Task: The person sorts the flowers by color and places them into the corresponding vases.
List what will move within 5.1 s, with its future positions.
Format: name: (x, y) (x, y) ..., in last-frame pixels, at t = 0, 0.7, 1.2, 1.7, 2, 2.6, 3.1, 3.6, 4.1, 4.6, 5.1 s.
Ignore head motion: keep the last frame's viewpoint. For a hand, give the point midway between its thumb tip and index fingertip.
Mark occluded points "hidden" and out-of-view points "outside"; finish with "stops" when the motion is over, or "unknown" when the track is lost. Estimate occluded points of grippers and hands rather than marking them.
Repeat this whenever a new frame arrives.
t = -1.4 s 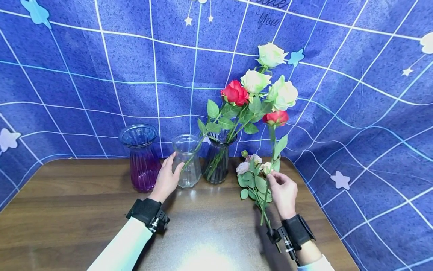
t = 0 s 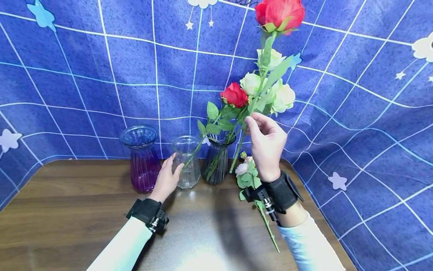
long-stemmed red rose: (259, 92) (225, 88) (215, 88) (211, 94) (211, 95) (206, 108) (203, 116) (207, 119) (207, 126) (208, 128) (209, 132)
right hand: (244, 116) (211, 113) (202, 110) (199, 113) (198, 114) (194, 125) (190, 133) (188, 136) (188, 143) (190, 146) (193, 154)

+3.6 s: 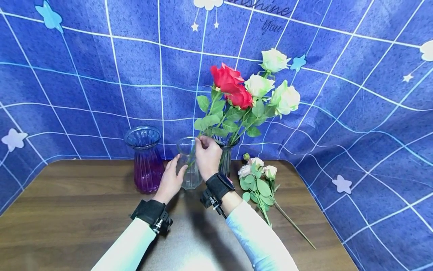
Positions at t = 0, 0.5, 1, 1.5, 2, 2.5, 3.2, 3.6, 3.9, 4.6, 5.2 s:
long-stemmed red rose: (211, 120) (211, 128) (212, 129) stops
right hand: (192, 137) (191, 145) (193, 147) (196, 155) (194, 155) (194, 155) (216, 168) (247, 180) (270, 190) (285, 206) (281, 211)

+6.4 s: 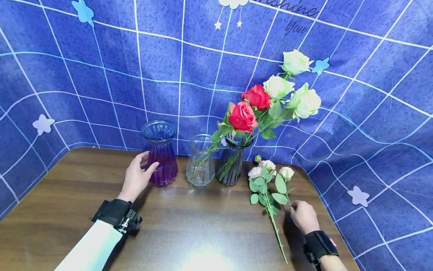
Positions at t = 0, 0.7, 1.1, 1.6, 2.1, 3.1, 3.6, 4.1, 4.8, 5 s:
single cream rosebud stem: (289, 200) (302, 174) (300, 159) (309, 149) (273, 123) (184, 74) (178, 83) (176, 93) (177, 114) (176, 118)
right hand: (286, 208) (298, 182) (295, 170) (300, 158) (264, 136) (176, 87) (170, 90) (167, 101) (165, 120) (164, 124)

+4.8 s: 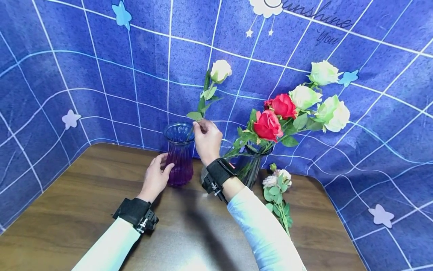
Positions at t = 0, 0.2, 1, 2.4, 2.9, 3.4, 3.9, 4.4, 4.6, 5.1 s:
single cream rosebud stem: (200, 117) (198, 120) (197, 130) stops
right hand: (190, 123) (188, 126) (189, 137) (192, 148) (208, 175) (241, 189) (274, 202) (287, 215) (289, 221) (284, 230)

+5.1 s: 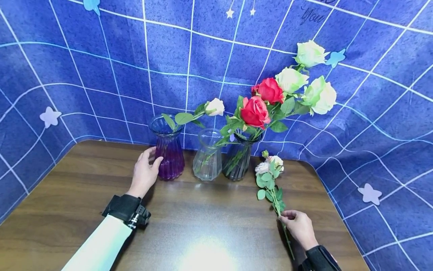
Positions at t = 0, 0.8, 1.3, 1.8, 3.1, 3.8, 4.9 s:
pale pink multi-bloom flower spray: (273, 193) (273, 193) (273, 194) (285, 187) (345, 134) (283, 87) (188, 59)
right hand: (277, 216) (274, 217) (274, 218) (284, 212) (319, 167) (264, 135) (177, 95)

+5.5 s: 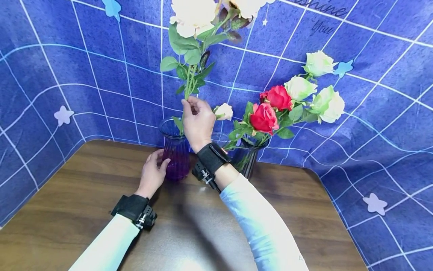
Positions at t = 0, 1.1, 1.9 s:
pale pink multi-bloom flower spray: (191, 70) (189, 105) (190, 118)
right hand: (180, 100) (178, 130) (182, 127)

